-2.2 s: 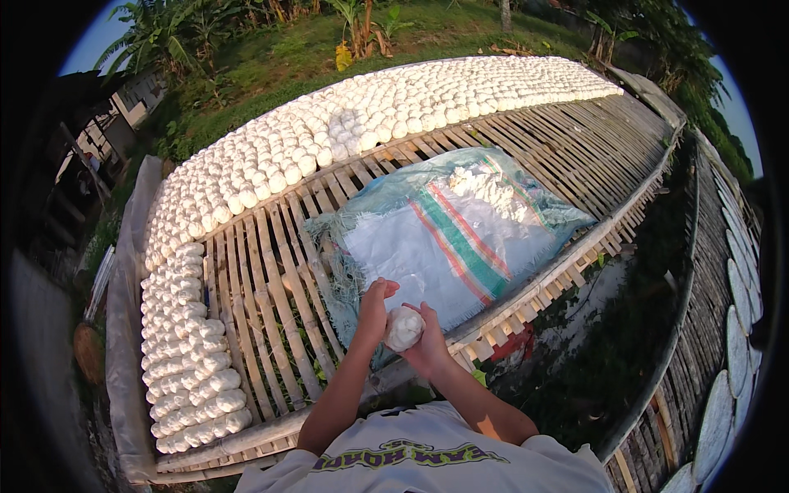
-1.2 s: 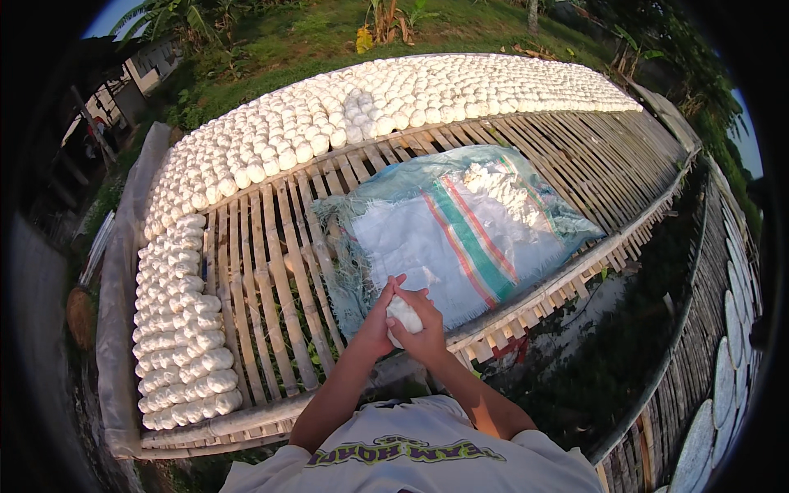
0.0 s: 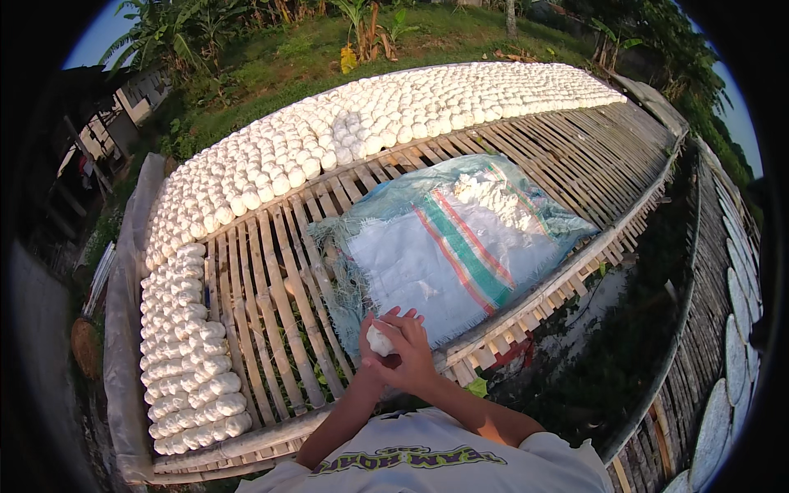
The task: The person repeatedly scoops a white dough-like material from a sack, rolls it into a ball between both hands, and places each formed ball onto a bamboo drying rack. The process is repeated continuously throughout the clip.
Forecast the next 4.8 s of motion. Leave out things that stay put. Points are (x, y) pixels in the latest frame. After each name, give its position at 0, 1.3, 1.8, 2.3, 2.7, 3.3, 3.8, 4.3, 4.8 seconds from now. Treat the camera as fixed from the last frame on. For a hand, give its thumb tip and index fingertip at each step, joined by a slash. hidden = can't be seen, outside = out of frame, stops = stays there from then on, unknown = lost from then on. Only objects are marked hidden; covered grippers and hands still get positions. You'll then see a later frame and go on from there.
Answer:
white dough ball: (381, 340) (386, 344) (388, 340) (392, 353) (388, 357) (397, 352) (390, 360) (402, 356) (406, 350)
left hand: (368, 310)/(401, 308) (370, 318)/(408, 316) (369, 322)/(400, 314) (386, 320)/(413, 316) (387, 326)/(409, 321) (382, 319)/(408, 318) (380, 341)/(407, 329) (388, 325)/(414, 326) (385, 321)/(415, 326)
right hand: (372, 353)/(382, 319) (377, 349)/(381, 319) (380, 339)/(388, 312) (377, 365)/(371, 344) (370, 368)/(367, 353) (374, 352)/(382, 340) (378, 372)/(382, 353) (385, 354)/(386, 344) (386, 353)/(386, 340)

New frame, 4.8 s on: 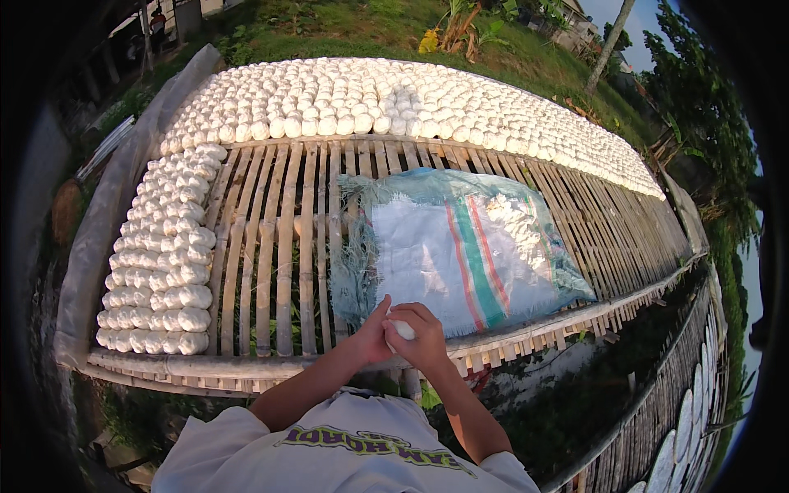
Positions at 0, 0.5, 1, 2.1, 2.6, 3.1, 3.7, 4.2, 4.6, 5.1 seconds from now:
white dough ball: (399, 333) (399, 337) (394, 330) (332, 364) (264, 381) (247, 335) (237, 261) (207, 206) (199, 219) (203, 219)
left hand: (387, 297)/(412, 313) (391, 300)/(421, 311) (379, 299)/(411, 306) (329, 314)/(366, 324) (272, 324)/(313, 333) (248, 322)/(273, 313) (255, 357)/(245, 348) (267, 372)/(259, 368) (273, 376)/(265, 369) (246, 354)/(241, 348)
right hand: (384, 328)/(390, 316) (379, 331)/(389, 312) (370, 335)/(390, 305) (329, 366)/(343, 338) (270, 377)/(275, 347) (265, 354)/(286, 318) (249, 264)/(263, 251) (211, 220)/(223, 205) (208, 228)/(220, 217) (350, 286)/(342, 286)

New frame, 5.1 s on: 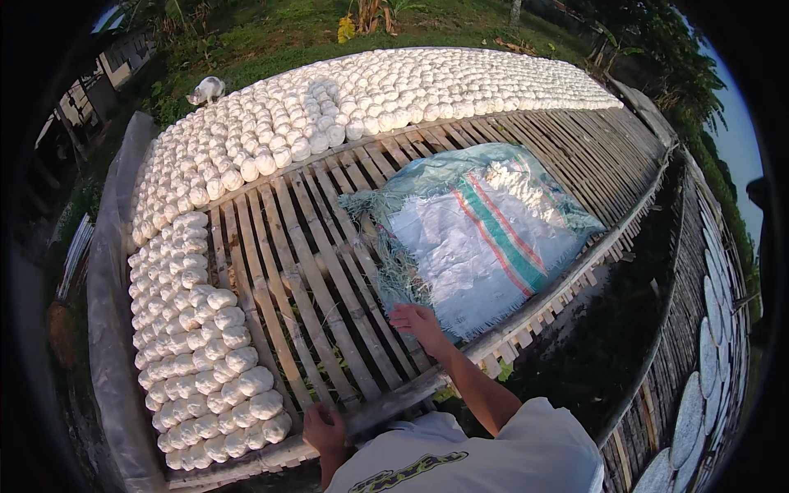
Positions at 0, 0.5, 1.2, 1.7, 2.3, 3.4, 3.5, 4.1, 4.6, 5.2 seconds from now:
heap of crumbly white dough: (524, 190) (524, 190) (524, 190) (511, 183) stops
left hand: (331, 410)/(322, 407) (351, 369)/(344, 364) (484, 314)/(485, 302) stops
right hand: (405, 305)/(394, 308) (520, 303)/(511, 301) (540, 220)/(549, 219) (520, 196)/(530, 188) (514, 200)/(524, 194) (521, 206)/(531, 201) (518, 206)/(529, 201) (514, 202)/(523, 198) (506, 212)/(519, 198) (503, 212)/(505, 203)

